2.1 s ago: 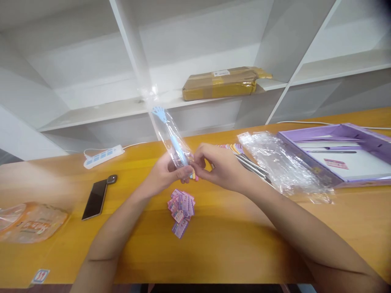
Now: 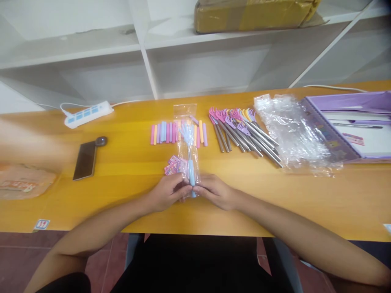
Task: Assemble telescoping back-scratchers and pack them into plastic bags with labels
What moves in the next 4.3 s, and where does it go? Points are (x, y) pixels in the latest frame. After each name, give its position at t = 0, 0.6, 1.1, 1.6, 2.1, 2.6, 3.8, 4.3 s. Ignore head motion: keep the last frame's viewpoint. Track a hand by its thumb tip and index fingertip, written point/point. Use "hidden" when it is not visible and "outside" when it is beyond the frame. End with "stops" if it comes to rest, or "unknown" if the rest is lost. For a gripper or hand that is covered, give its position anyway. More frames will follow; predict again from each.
blue back-scratcher: (191, 160) (189, 164) (190, 168) (180, 196) (187, 216) (185, 215) (190, 217) (191, 217)
clear plastic bag: (188, 151) (185, 154) (187, 158) (179, 193) (188, 216) (186, 215) (192, 216) (192, 215)
pink paper label: hidden hidden hidden hidden hidden (188, 169) (199, 160) (197, 162)
left hand: (193, 188)/(187, 191) (194, 191)/(189, 197) (192, 192)/(189, 198) (168, 160)/(167, 151) (183, 177)/(181, 173) (171, 159)/(168, 152) (170, 167)/(189, 159) (169, 168)/(189, 161)
right hand: (194, 190)/(191, 197) (195, 190)/(188, 203) (200, 191)/(194, 201) (192, 220)/(197, 223) (187, 178)/(178, 167) (188, 178)/(185, 163) (205, 163)/(205, 158) (202, 164)/(204, 162)

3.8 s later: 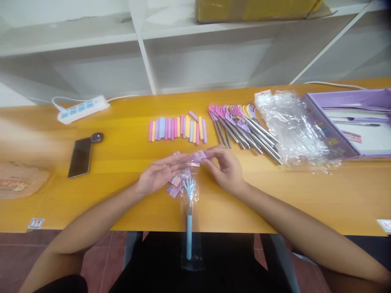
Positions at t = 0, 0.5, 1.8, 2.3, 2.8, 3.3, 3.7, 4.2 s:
pink paper label: (199, 157) (196, 159) (190, 168) (190, 169) (189, 173) stops
left hand: (170, 165)/(189, 156) (168, 166)/(189, 158) (170, 171)/(190, 155) (175, 176)/(187, 150) (183, 182)/(194, 169) (186, 174)/(185, 176) (186, 176)/(185, 175) (184, 177)/(184, 175)
right hand: (205, 161)/(205, 155) (202, 161)/(204, 160) (200, 172)/(193, 166) (201, 166)/(197, 166) (200, 176)/(192, 175) (194, 182)/(192, 181) (187, 176)/(193, 167) (190, 178)/(192, 168)

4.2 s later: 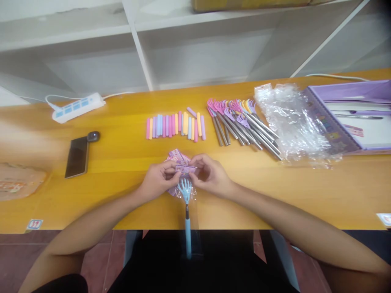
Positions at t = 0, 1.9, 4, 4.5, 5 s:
blue back-scratcher: (188, 217) outside hidden hidden hidden
clear plastic bag: (189, 214) outside hidden hidden hidden
pink paper label: (186, 169) outside hidden hidden hidden
left hand: (182, 175)/(182, 173) (173, 165)/(181, 166) (174, 170)/(180, 174) (174, 169)/(179, 173) (166, 159)/(171, 161)
right hand: (188, 176)/(190, 166) outside/(383, 93) unknown

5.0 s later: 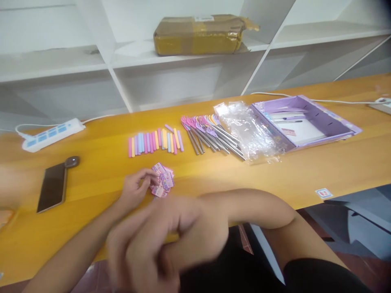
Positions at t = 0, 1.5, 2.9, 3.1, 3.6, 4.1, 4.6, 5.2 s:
pink handle grip: (130, 147) (124, 149) (158, 175) (156, 175) (154, 177) (154, 179) (136, 166) (138, 168)
telescoping rod with pink claw: hidden (214, 122) (196, 157) (197, 158) (195, 162) (194, 166) (180, 155) (178, 158)
left hand: (149, 174)/(155, 176) (123, 155)/(126, 150) (153, 179)/(158, 175) (151, 179)/(156, 175) (149, 181)/(156, 176) (147, 183)/(156, 179) (134, 170)/(136, 164) (142, 171)/(135, 169)

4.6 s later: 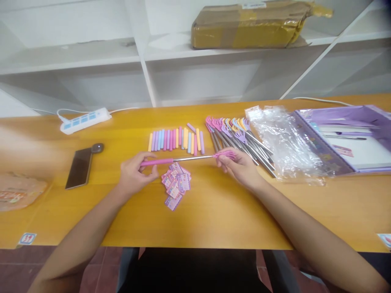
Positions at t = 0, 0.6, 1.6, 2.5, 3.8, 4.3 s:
pink handle grip: (156, 162) (158, 164) (166, 175) (168, 175) (167, 141) (44, 110)
telescoping rod with pink claw: (203, 157) (200, 160) (197, 173) (195, 172) (189, 140) (202, 100)
left hand: (153, 165)/(156, 160) (160, 167)/(154, 164) (172, 180)/(163, 175) (173, 178)/(166, 174) (151, 141)/(156, 148) (46, 106)/(37, 120)
right hand: (219, 155)/(216, 158) (219, 159)/(216, 161) (210, 174)/(207, 174) (207, 173)/(205, 173) (215, 132)/(208, 139) (331, 73)/(319, 79)

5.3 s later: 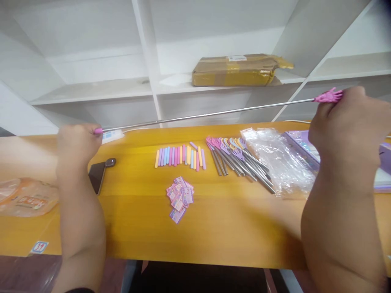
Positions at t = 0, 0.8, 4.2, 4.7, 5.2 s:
pink handle grip: (97, 131) (174, 151) (100, 129) (170, 144) (169, 148)
telescoping rod with pink claw: (217, 113) (191, 149) (234, 108) (210, 130) (188, 145)
left hand: (98, 132)/(93, 141) (161, 154)/(164, 160) (105, 132)/(95, 140) (156, 148)/(154, 153) (162, 151)/(158, 157)
right hand: (323, 105)/(335, 107) (218, 153)/(215, 156) unknown

